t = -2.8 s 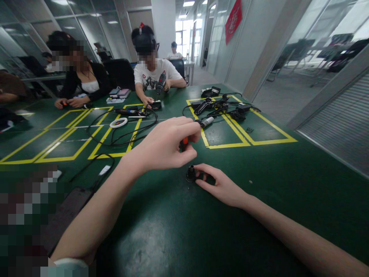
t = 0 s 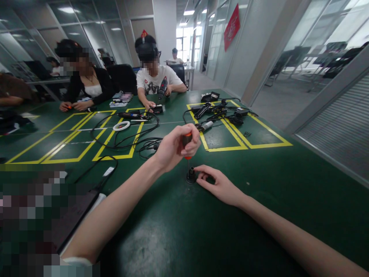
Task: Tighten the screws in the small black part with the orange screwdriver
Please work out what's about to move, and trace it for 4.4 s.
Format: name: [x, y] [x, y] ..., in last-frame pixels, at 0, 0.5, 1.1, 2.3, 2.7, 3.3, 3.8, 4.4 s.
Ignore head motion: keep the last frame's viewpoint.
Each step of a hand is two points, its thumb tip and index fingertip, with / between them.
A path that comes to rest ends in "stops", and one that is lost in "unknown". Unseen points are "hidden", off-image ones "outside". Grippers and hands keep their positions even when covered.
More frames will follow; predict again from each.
left hand: [196, 127]/[191, 140] [206, 131]/[191, 133] [208, 136]/[196, 139] [205, 140]/[199, 145] [199, 128]/[204, 146] [201, 134]/[202, 151] [195, 129]/[200, 147] [197, 129]/[199, 145]

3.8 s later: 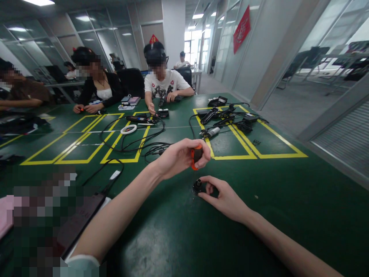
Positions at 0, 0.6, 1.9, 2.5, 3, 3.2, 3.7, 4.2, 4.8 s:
left hand: [201, 141]/[206, 159] [203, 140]/[204, 157] [206, 138]/[204, 146] [200, 138]/[207, 148] [199, 138]/[206, 148] [202, 143]/[199, 148] [205, 145]/[198, 146] [208, 148]/[199, 148] [202, 140]/[201, 149]

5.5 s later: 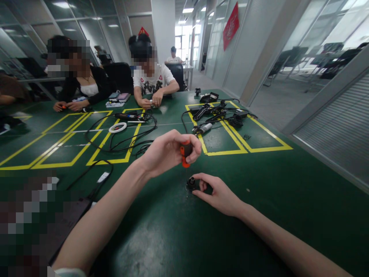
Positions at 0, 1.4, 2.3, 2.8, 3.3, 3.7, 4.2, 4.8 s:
left hand: [192, 138]/[197, 155] [212, 157]/[205, 150] [202, 164]/[198, 156] [193, 163]/[198, 155] [187, 163]/[198, 156] [185, 165]/[198, 161] [190, 171]/[190, 161] [186, 168]/[194, 159]

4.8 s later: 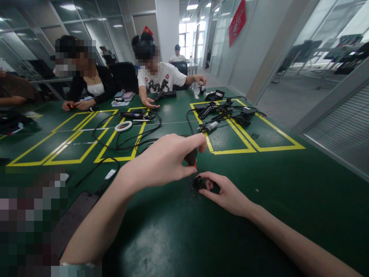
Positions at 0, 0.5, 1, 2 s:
left hand: [193, 166]/[202, 157] [197, 165]/[201, 150] [195, 165]/[210, 154] [203, 162]/[210, 151]

